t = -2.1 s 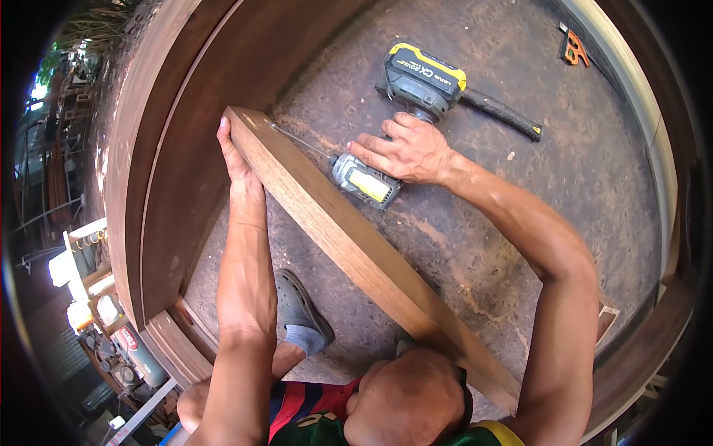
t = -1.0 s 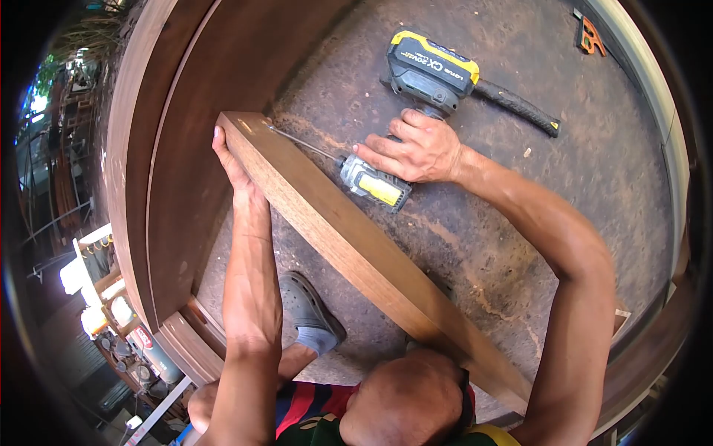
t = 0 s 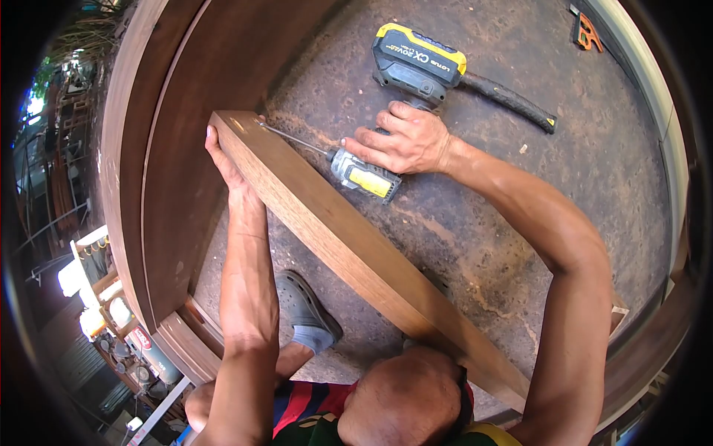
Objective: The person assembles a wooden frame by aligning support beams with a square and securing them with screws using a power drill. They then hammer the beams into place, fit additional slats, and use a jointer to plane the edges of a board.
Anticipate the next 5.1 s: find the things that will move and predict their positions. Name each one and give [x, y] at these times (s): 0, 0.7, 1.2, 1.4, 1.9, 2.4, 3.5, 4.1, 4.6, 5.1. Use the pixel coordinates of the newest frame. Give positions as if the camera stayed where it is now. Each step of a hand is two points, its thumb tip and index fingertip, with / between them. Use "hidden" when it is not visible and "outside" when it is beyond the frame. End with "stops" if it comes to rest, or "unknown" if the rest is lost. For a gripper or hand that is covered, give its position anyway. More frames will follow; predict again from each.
grey and yellow cordless drill: [397, 114] [389, 113] [382, 112] [381, 113] [379, 112] [377, 113] [384, 116] [610, 237] [606, 256] [604, 253]
left hand: [208, 128]/[250, 114] [208, 127]/[249, 114] [209, 128]/[248, 114] [208, 128]/[247, 113] [208, 128]/[246, 113] [208, 130]/[246, 114] [206, 129]/[241, 111] [204, 132]/[233, 110] [205, 131]/[234, 111] [249, 134]/[201, 141]
right hand: [377, 151]/[351, 141] [367, 149]/[343, 138] [361, 148]/[335, 137] [359, 149]/[333, 137] [356, 149]/[331, 134] [355, 148]/[330, 134] [363, 153]/[332, 138] [601, 226]/[613, 221] [604, 251]/[611, 246] [575, 340]/[598, 346]

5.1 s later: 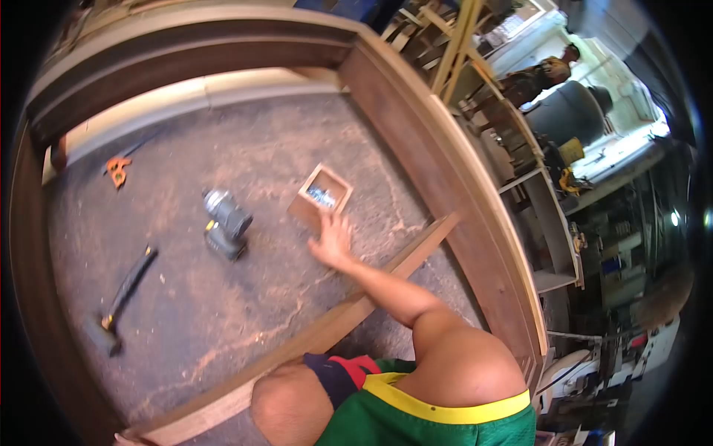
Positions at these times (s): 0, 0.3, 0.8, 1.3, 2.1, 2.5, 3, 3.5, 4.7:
light wooden slat: [510, 212] [510, 212] [510, 212] [510, 212] [510, 212] [510, 212] [510, 212] [510, 212] [499, 202]
left hand: [117, 430]/outside [120, 401]/[99, 405] [130, 406]/[110, 401] [131, 404]/[111, 401] [133, 404]/[113, 402] [131, 406]/[112, 402] [135, 399]/[115, 400] [123, 399]/[107, 400] [531, 391]/[506, 403]
right hand: [312, 239]/[323, 210] [310, 273]/[310, 248] [306, 298]/[303, 280] [306, 302]/[302, 285] [305, 302]/[300, 286] [305, 301]/[300, 286] [306, 302]/[301, 286] [309, 291]/[308, 280] [506, 259]/[508, 245]

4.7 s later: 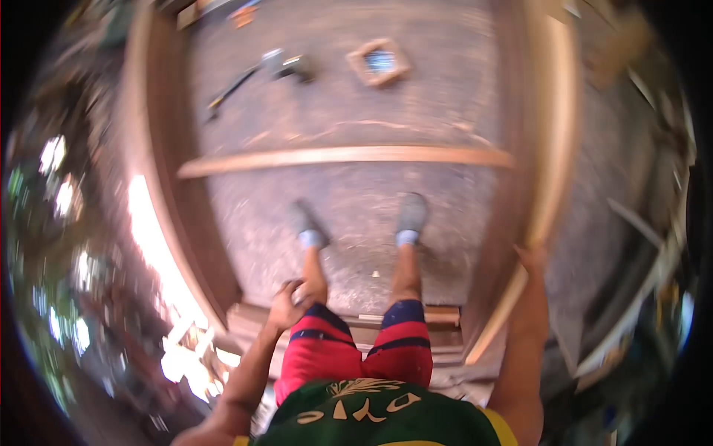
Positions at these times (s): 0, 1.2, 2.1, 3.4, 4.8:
light wooden slat: [550, 190] [273, 256] [246, 203] [300, 188] [246, 194]
left hand: [312, 298]/[301, 281] [260, 223]/[271, 225] [243, 190]/[252, 194] [244, 184]/[251, 187] [242, 184]/[251, 189]
right hand: [516, 249]/[536, 242] [325, 252]/[323, 235] [364, 202]/[356, 183] [357, 185]/[355, 176] [360, 193]/[353, 174]

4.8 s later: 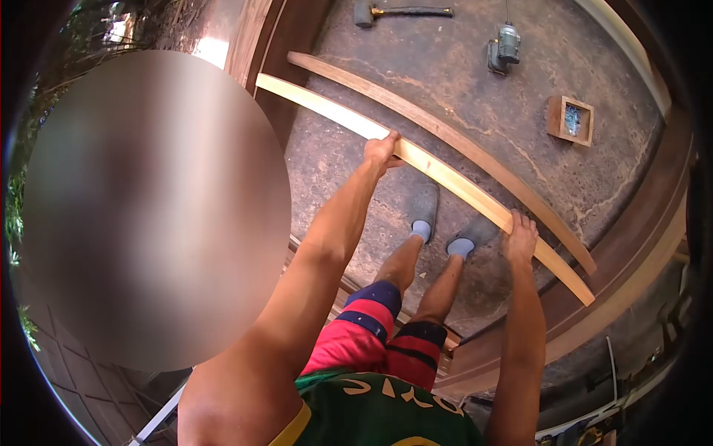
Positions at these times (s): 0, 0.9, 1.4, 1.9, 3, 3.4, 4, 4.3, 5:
light wooden slat: [440, 172] [440, 331] outside outside [311, 332] [293, 363] [280, 395] [383, 422] [385, 433]
left hand: [399, 132]/[399, 142] [378, 230]/[378, 226] outside outside [354, 359]/[361, 352] [330, 385]/[338, 380] [344, 419]/[353, 411] [313, 444]/[322, 436] outside
right hand: [509, 232]/[515, 211] [449, 371]/[470, 359] [361, 425]/[380, 425] [324, 411]/[335, 409] [284, 320]/[286, 320] [262, 347]/[265, 346] [263, 389]/[264, 383] [284, 388]/[282, 385] [303, 404]/[303, 399]

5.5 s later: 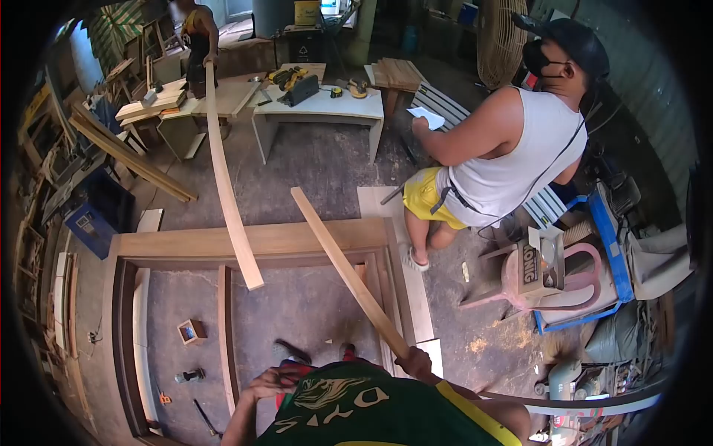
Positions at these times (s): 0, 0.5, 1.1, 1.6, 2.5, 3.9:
light wooden slat: [351, 277] [300, 241] [267, 201] [255, 151] [245, 120] hidden
pale wooden slat: [222, 178] [216, 175] [192, 185] [166, 183] [153, 199] [187, 236]
left hand: [295, 389]/[296, 375] [218, 248]/[220, 250] [197, 235]/[195, 245] [179, 266]/[178, 276] [197, 303]/[193, 312] [195, 345]/[189, 334]
right hand: [396, 362]/[408, 357] [336, 334]/[354, 331] [298, 278]/[315, 274] [269, 179]/[279, 178] [238, 121]/[246, 121] [162, 268]/[170, 249]

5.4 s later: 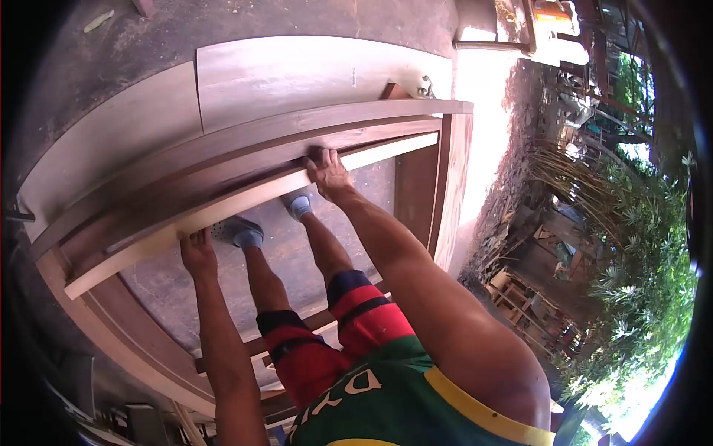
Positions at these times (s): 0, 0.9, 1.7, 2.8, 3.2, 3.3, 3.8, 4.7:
pale wooden slat: [251, 197] [267, 179] [240, 170] stops
left hand: [179, 232]/[184, 220] [180, 205]/[184, 208] [291, 323]/[264, 323] [443, 333]/[442, 327] [455, 334]/[456, 326] [455, 332]/[455, 324] [454, 333]/[453, 325] [441, 339]/[439, 331]
right hand: [317, 173]/[307, 157] [355, 157]/[370, 155] [384, 226]/[376, 207] [454, 284]/[441, 276] [462, 208]/[447, 199] [462, 201]/[448, 190] [435, 225]/[422, 216] [455, 296]/[452, 283]

